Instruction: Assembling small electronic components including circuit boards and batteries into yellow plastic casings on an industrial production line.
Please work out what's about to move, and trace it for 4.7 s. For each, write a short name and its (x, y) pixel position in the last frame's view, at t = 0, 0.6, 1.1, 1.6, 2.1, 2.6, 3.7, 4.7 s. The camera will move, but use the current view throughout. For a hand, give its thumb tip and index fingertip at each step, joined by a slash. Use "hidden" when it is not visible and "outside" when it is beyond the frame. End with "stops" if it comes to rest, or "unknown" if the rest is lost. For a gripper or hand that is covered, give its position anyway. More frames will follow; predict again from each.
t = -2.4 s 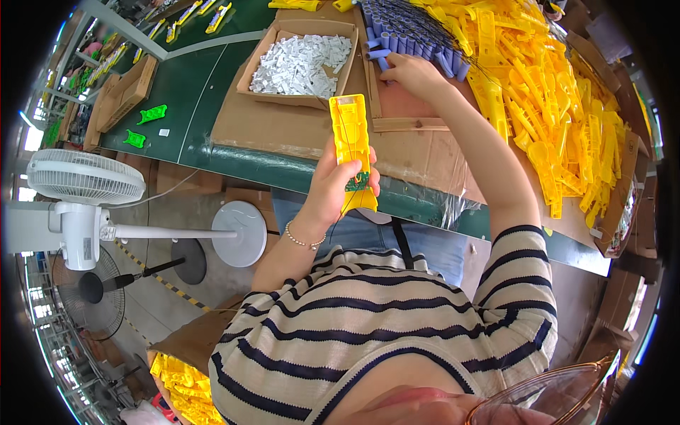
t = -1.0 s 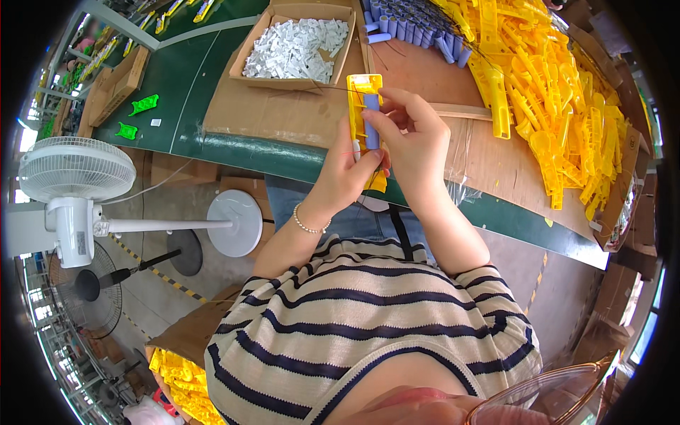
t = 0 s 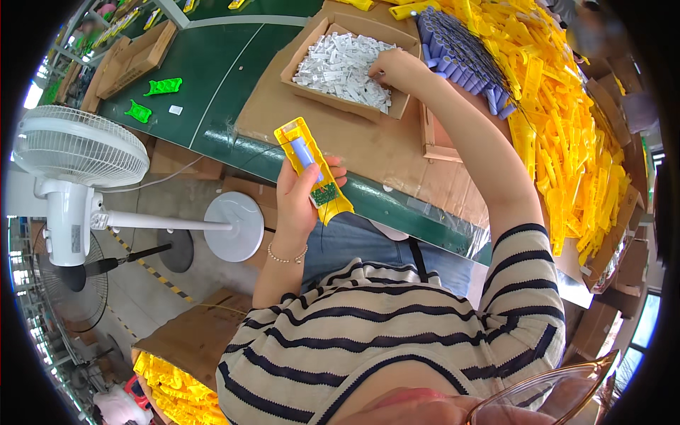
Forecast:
yellow casing with circuit board: (312, 170) (318, 155) (370, 137) (435, 165) (459, 179) (440, 176) outside outside
purple battery with wires: (306, 158) (312, 142) (366, 133) (440, 169) (464, 196) (447, 182) outside outside
small white plastic piece: hidden (398, 71) (436, 174) (477, 159) (476, 170) hidden hidden hidden
left hand: (312, 163)/(317, 149) (320, 147)/(321, 135) (376, 140)/(357, 106) (434, 180)/(431, 155) (452, 204)/(449, 166) (439, 198)/(434, 168) outside outside
right hand: (381, 77)/(375, 73) (400, 82)/(394, 72) (443, 178)/(449, 171) (483, 170)/(489, 162) (482, 176)/(487, 165) (458, 147)/(474, 132) (487, 129)/(490, 103) (559, 17)/(561, 22)

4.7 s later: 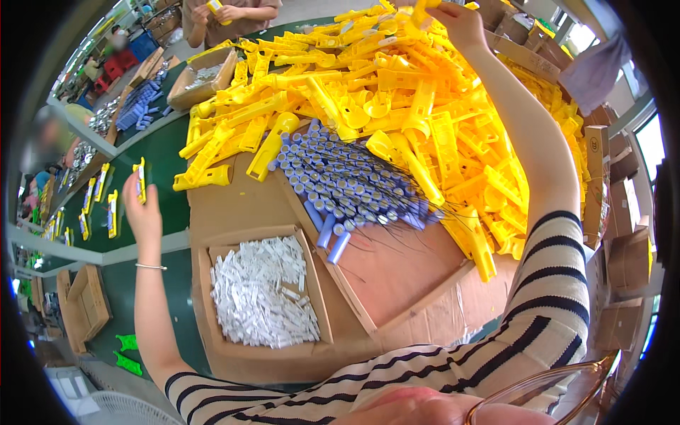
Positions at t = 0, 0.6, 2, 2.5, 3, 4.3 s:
yellow casing with circuit board: (140, 181) (145, 304) stops
yellow casing with circuit board: (423, 11) (467, 322) (433, 355) (429, 360) (440, 379) (436, 382)
purple battery with wires: (139, 185) (144, 303) stops
white wired switch panel: hidden (429, 400) (469, 361) (435, 333) hidden hidden
left hand: (150, 187)/(138, 171) (464, 364)/(467, 315) (421, 384)/(423, 353) (417, 384)/(424, 354) (428, 400)/(438, 369) (425, 397)/(439, 370)
right hand: (433, 12)/(437, 15) (491, 362)/(513, 322) (482, 358)/(477, 350) (448, 351)/(456, 330) (461, 367)/(448, 356) (460, 356)/(446, 344)

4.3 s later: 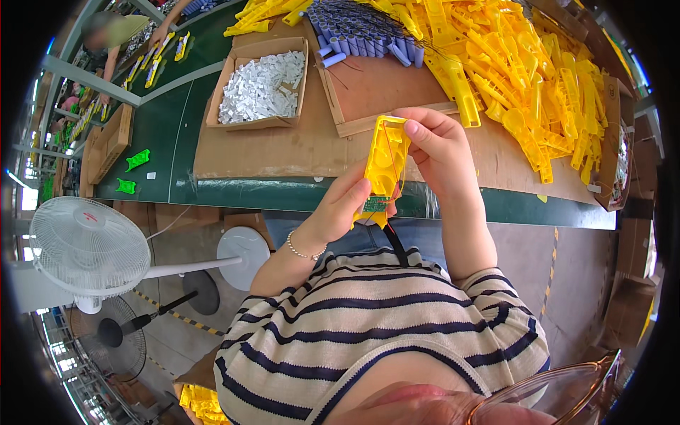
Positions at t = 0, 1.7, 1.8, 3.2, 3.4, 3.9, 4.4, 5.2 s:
yellow casing with circuit board: (384, 168) (328, 135) (327, 134) (374, 145) (373, 144) (372, 147) (373, 157) (289, 186)
purple battery with wires: (419, 57) (419, 57) (419, 57) (387, 151) (382, 150) (376, 148) (374, 143) (280, 175)
left hand: (365, 178)/(394, 170) (335, 153)/(336, 132) (333, 152)/(336, 132) (375, 172)/(375, 148) (375, 172)/(376, 146) (375, 176)/(376, 152) (367, 169)/(380, 143) (288, 188)/(291, 173)
right hand: (409, 123)/(397, 113) (383, 138)/(387, 137) (400, 109)/(404, 109) (379, 158)/(398, 157) (374, 160)/(393, 158) (369, 155)/(389, 158) (359, 138)/(369, 138) (306, 70)/(306, 68)

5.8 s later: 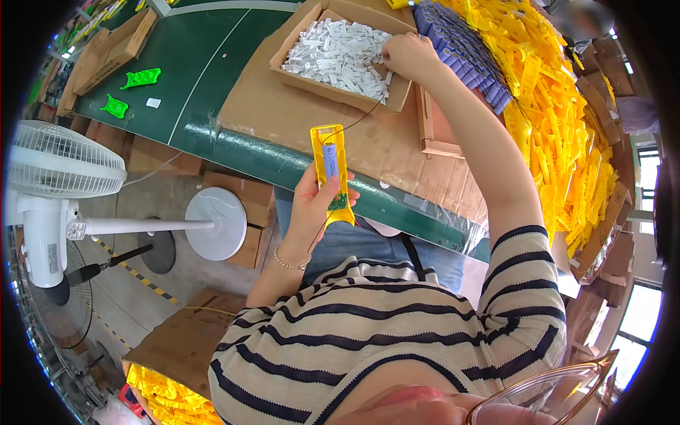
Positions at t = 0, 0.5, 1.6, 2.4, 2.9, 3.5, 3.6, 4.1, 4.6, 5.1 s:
yellow casing with circuit board: (341, 176) (332, 175) (408, 174) (419, 173) (428, 177) (457, 174) (455, 175) (442, 192) (430, 121) (348, 11)
purple battery with wires: (341, 164) (331, 162) (414, 162) (427, 155) (438, 161) (465, 187) (461, 186) (445, 187) (443, 146) (351, 22)
small white plastic piece: hidden (383, 53) (463, 137) (435, 179) (442, 177) (483, 170) (481, 167) hidden hidden hidden
right hand: (394, 59)/(392, 57) (394, 57)/(395, 53) (464, 148)/(455, 127) (438, 189)/(436, 169) (450, 180)/(451, 173) (488, 176)/(489, 171) (487, 173)/(486, 169) (482, 151)/(497, 139) (452, 175)/(443, 146) (440, 147)/(449, 111)

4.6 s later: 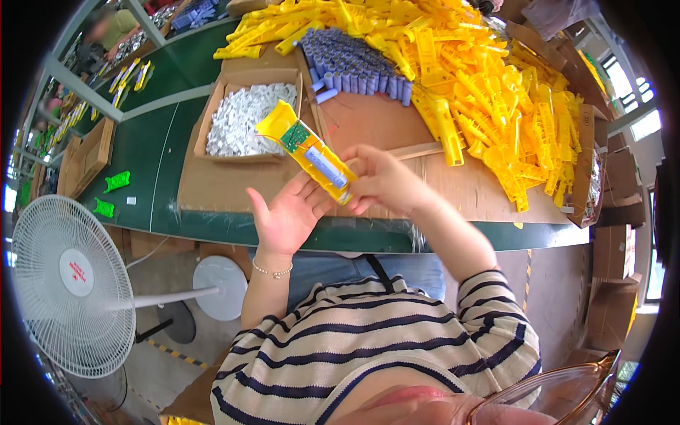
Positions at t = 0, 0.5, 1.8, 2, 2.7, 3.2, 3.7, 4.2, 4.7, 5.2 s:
yellow casing with circuit board: (308, 152) (235, 90) (183, 58) stops
yellow casing with circuit board: hidden hidden hidden hidden outside (317, 106) (285, 176) (298, 160) (306, 161) (305, 164)
purple battery with wires: (326, 168) (240, 99) (182, 59) stops
white wired switch panel: hidden hidden hidden hidden hidden hidden (365, 243) (453, 246) (440, 237) (430, 210)
left hand: (252, 184)/(318, 165) (238, 101)/(243, 94) (229, 110)/(219, 77) (274, 207)/(269, 180) (289, 215)/(285, 197) (343, 141)/(334, 89) (287, 226)/(305, 135) (305, 198)/(319, 160) (307, 189)/(326, 165) (302, 186)/(316, 156)
right hand: (347, 189)/(337, 165) (331, 169)/(336, 132) (448, 53)/(450, 46) (426, 8)/(423, 3) outside/(430, 2) (367, 178)/(382, 172) (355, 239)/(345, 226) (429, 253)/(445, 253) (436, 250)/(434, 230) (416, 225)/(413, 173)

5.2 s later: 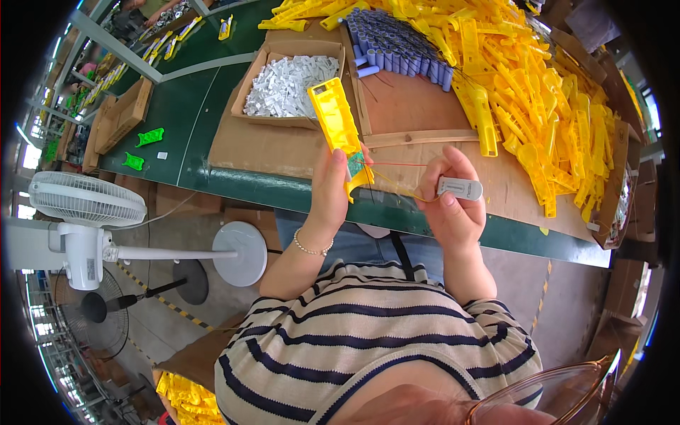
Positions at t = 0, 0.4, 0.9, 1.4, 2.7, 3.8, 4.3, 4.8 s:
yellow casing with circuit board: (340, 130) (342, 134) (369, 149) (409, 182) (405, 177) (398, 205) (398, 165) (377, 156)
white wired switch panel: (459, 188) (459, 190) (421, 184) (411, 153) (415, 166) (405, 188) (396, 143) hidden
left hand: (335, 149)/(352, 125) (337, 153)/(354, 128) (362, 177)/(375, 155) (395, 211)/(405, 176) (400, 201)/(390, 156) (396, 211)/(404, 163) (388, 186)/(392, 162) (361, 169)/(367, 142)
right hand: (444, 202)/(446, 148) (437, 193)/(433, 161) (436, 200)/(434, 179) (439, 161)/(446, 157) (424, 178)/(421, 142) (418, 205)/(408, 163) (399, 175)/(417, 141) (393, 182)/(397, 178)

